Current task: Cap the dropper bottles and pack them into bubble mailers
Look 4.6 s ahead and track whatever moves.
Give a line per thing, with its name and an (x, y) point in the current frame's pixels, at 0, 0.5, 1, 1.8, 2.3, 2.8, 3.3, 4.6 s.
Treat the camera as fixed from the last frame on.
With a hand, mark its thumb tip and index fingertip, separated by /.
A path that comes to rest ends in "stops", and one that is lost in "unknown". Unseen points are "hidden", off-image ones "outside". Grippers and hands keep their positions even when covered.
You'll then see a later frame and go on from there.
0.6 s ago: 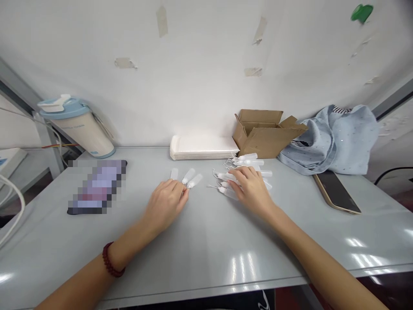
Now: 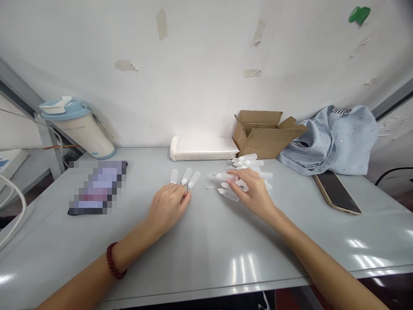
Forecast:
translucent white dropper bottle: (228, 194) (220, 190) (224, 195) (222, 199) (223, 199) (221, 202) (217, 206) (217, 205)
left hand: (187, 192)/(183, 203) (196, 201)/(199, 205) (202, 205)/(201, 219) (205, 210)/(201, 225) (205, 209)/(201, 224) (203, 211)/(201, 225) (202, 211)/(203, 223) (202, 211)/(205, 219)
right hand: (230, 181)/(226, 175) (228, 186)/(223, 189) (229, 184)/(231, 197) (227, 187)/(228, 199) (227, 187)/(229, 200) (225, 194)/(224, 199) (221, 198)/(218, 204) (220, 198)/(217, 203)

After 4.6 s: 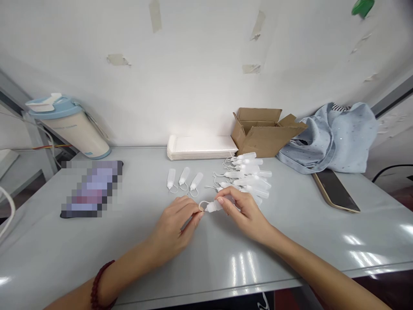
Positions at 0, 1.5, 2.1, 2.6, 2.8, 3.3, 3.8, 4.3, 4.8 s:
translucent white dropper bottle: (216, 206) (190, 178) stops
translucent white dropper bottle: hidden (225, 193) (220, 197) (216, 200) (216, 200) (215, 202) stops
left hand: (200, 212)/(203, 220) (185, 193)/(179, 205) (194, 200)/(198, 195) (194, 201)/(200, 204) (194, 202)/(199, 205) (194, 205)/(200, 206) (196, 207)/(199, 212) (198, 206)/(199, 207) (196, 202)/(197, 211)
right hand: (219, 198)/(216, 204) (228, 200)/(227, 193) (221, 201)/(216, 196) (221, 202)/(213, 196) (221, 203)/(213, 197) (223, 202)/(214, 201) (219, 209)/(212, 208) (218, 204)/(212, 203) (212, 204)/(209, 206)

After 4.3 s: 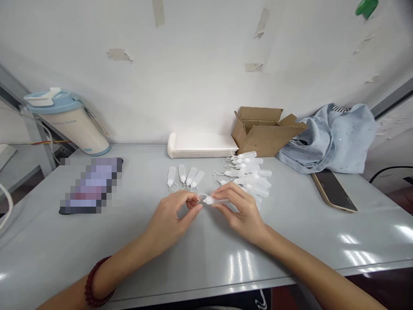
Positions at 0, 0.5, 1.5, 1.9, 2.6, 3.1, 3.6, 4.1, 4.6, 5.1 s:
translucent white dropper bottle: (215, 201) (215, 202) (218, 208) (216, 206) (168, 174) stops
translucent white dropper bottle: (229, 185) (229, 185) (229, 185) (229, 185) (229, 185) (222, 187) (219, 197) (218, 200) (218, 202) (216, 207)
left hand: (198, 203)/(199, 205) (197, 199)/(197, 209) (200, 210)/(201, 221) (199, 207)/(196, 222) (173, 181)/(169, 193) (185, 193)/(182, 198) (193, 199)/(196, 203) (198, 199)/(194, 213) (199, 201)/(194, 217) (199, 206)/(197, 218)
right hand: (218, 202)/(212, 201) (212, 202)/(209, 204) (212, 211)/(214, 212) (211, 212)/(210, 206) (229, 188)/(226, 185) (224, 191)/(219, 186) (220, 195)/(213, 196) (221, 193)/(213, 199) (220, 195)/(212, 203) (216, 203)/(210, 207)

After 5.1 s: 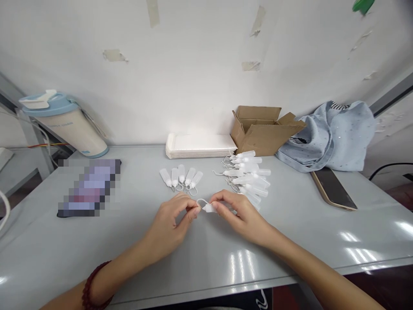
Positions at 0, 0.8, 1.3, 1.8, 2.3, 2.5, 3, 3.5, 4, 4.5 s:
translucent white dropper bottle: (214, 208) (212, 208) (212, 210) (204, 196) (183, 176) stops
translucent white dropper bottle: (233, 173) (233, 173) (233, 173) (233, 173) (233, 173) (232, 174) (232, 179) (228, 179) (214, 196) (217, 207)
left hand: (198, 207)/(196, 219) (197, 206)/(200, 212) (197, 209)/(197, 220) (187, 198)/(189, 204) (173, 185)/(170, 194) (176, 189)/(172, 196) (180, 192)/(178, 199) (190, 201)/(187, 209) (189, 196)/(191, 199) (197, 206)/(201, 213)
right hand: (215, 204)/(209, 208) (215, 201)/(209, 207) (213, 204)/(208, 211) (215, 201)/(211, 193) (227, 183)/(224, 177) (232, 180)/(227, 172) (241, 181)/(230, 174) (233, 183)/(222, 177) (218, 200)/(209, 194) (219, 199)/(209, 198)

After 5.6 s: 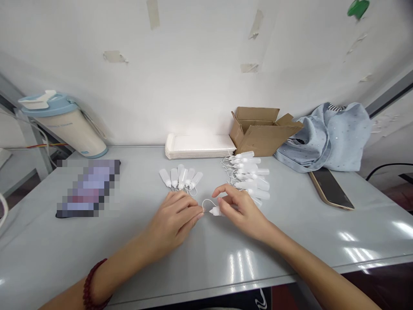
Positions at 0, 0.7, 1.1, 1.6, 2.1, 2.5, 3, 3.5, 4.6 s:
translucent white dropper bottle: (219, 211) (218, 218) (216, 218) (215, 219) (217, 224) (217, 221) (218, 218) (218, 218) (174, 176)
left hand: (198, 212)/(204, 217) (200, 218)/(205, 226) (201, 219)/(205, 227) (202, 220)/(202, 229) (205, 225)/(207, 236) (204, 223)/(206, 230) (201, 222)/(204, 229) (203, 221)/(206, 229) (169, 183)/(168, 192)
right hand: (221, 202)/(215, 201) (218, 208)/(212, 206) (217, 208)/(211, 207) (219, 209)/(212, 206) (221, 212)/(211, 211) (221, 208)/(212, 206) (226, 204)/(217, 204) (225, 204)/(215, 206) (232, 179)/(230, 177)

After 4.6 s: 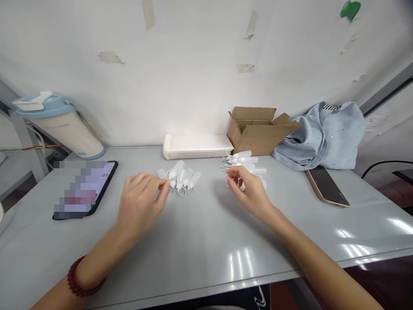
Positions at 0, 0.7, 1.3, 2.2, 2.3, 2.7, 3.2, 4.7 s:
translucent white dropper bottle: hidden (243, 190) (229, 205) (221, 204) (221, 204) (217, 211) (217, 212) (216, 221)
left hand: (167, 183)/(166, 192) (177, 194)/(170, 208) (190, 204)/(185, 216) (195, 205)/(197, 211) (195, 206)/(198, 214) (200, 212)/(204, 219) (200, 212)/(205, 220) (201, 219)/(207, 228)
right hand: (230, 178)/(228, 176) (239, 187)/(244, 195) (228, 210)/(225, 209) (217, 202)/(217, 214) (217, 201)/(215, 214) (215, 210)/(211, 222) (214, 210)/(209, 222) (213, 223)/(218, 233)

